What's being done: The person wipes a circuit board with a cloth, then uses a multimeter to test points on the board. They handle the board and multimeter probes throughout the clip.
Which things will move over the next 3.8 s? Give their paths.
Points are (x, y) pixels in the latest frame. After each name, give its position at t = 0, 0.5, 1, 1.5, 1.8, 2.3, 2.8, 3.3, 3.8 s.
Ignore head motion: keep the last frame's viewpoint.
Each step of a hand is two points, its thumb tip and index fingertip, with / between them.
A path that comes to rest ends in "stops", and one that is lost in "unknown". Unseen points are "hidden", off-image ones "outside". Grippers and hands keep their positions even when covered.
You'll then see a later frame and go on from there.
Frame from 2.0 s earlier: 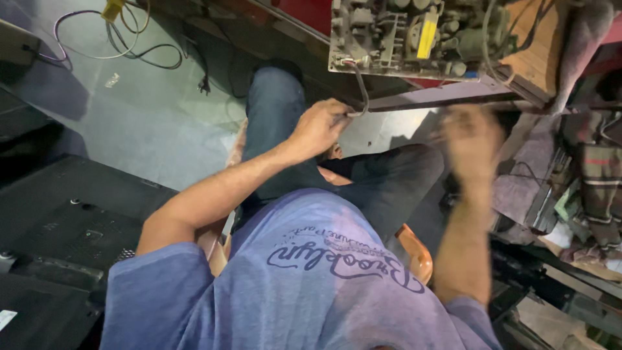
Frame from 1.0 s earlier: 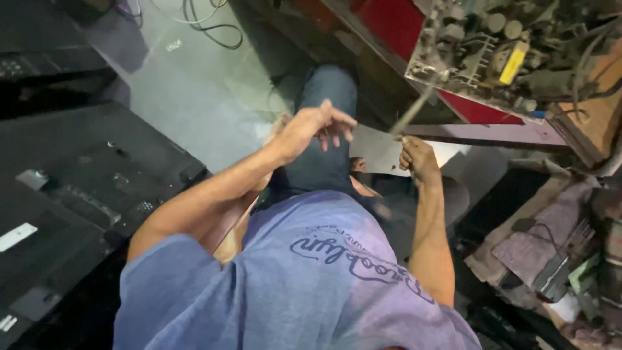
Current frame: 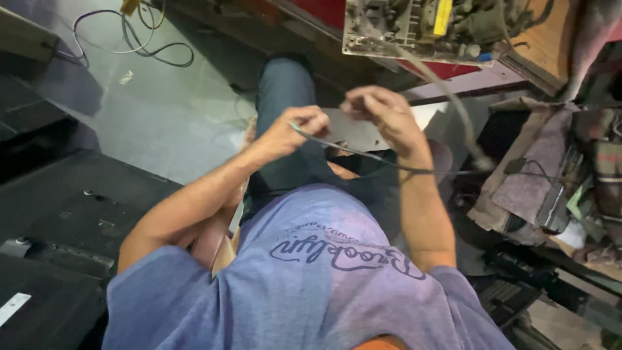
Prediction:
grey and black power cord: (398, 166) (293, 115) (330, 99) (340, 111) (341, 115) (345, 112) (356, 137) (344, 150) (303, 133)
left hand: (323, 122)/(328, 130) (132, 47)/(174, 65) (129, 19)/(136, 14) (346, 7)/(340, 6) (354, 0)/(344, 5) (321, 18)/(323, 7) (361, 171)/(376, 134) (318, 150)/(338, 137) (286, 130)/(300, 119)
right hand: (365, 105)/(349, 103) (331, 134)/(332, 129) (373, 120)/(375, 120) (363, 131)/(365, 128) (363, 134)/(362, 131) (374, 133)/(375, 127) (369, 153)/(369, 141) (365, 163)/(362, 147) (422, 138)/(420, 133)

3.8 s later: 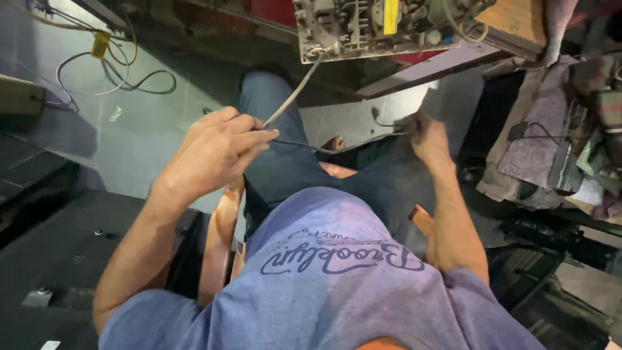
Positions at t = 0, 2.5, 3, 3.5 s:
grey and black power cord: (287, 143) hidden hidden (230, 135)
right hand: (411, 124)/(408, 119) (546, 43)/(529, 58) (546, 6)/(533, 20) outside

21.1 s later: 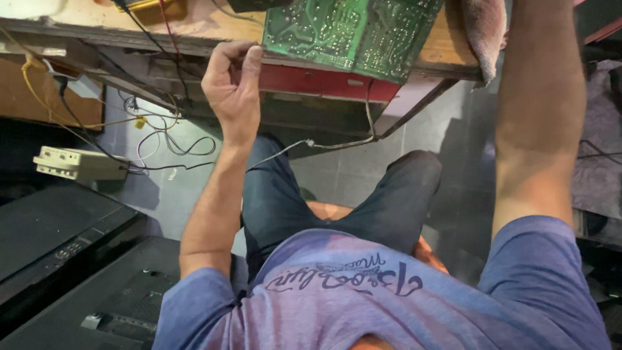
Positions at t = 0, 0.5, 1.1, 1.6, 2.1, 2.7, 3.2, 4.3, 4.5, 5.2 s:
circuit board: (352, 29) (350, 32) (341, 43) stops
red multimeter probe with lead: hidden hidden hidden hidden hidden (174, 107) (179, 138) (309, 155) (317, 153) (434, 65)
black and grey multimeter probe with lead: hidden hidden hidden hidden hidden (149, 99) (181, 127) (293, 167) (284, 165) (256, 158)
left hand: (257, 50)/(255, 51) (263, 53)/(262, 55) (259, 91)/(261, 88) (146, 42)/(145, 50) (225, 73)/(223, 76) (110, 88)/(132, 82) (269, 147)/(272, 125) (294, 173)/(284, 137) (288, 154)/(293, 139) (271, 150)/(266, 135)

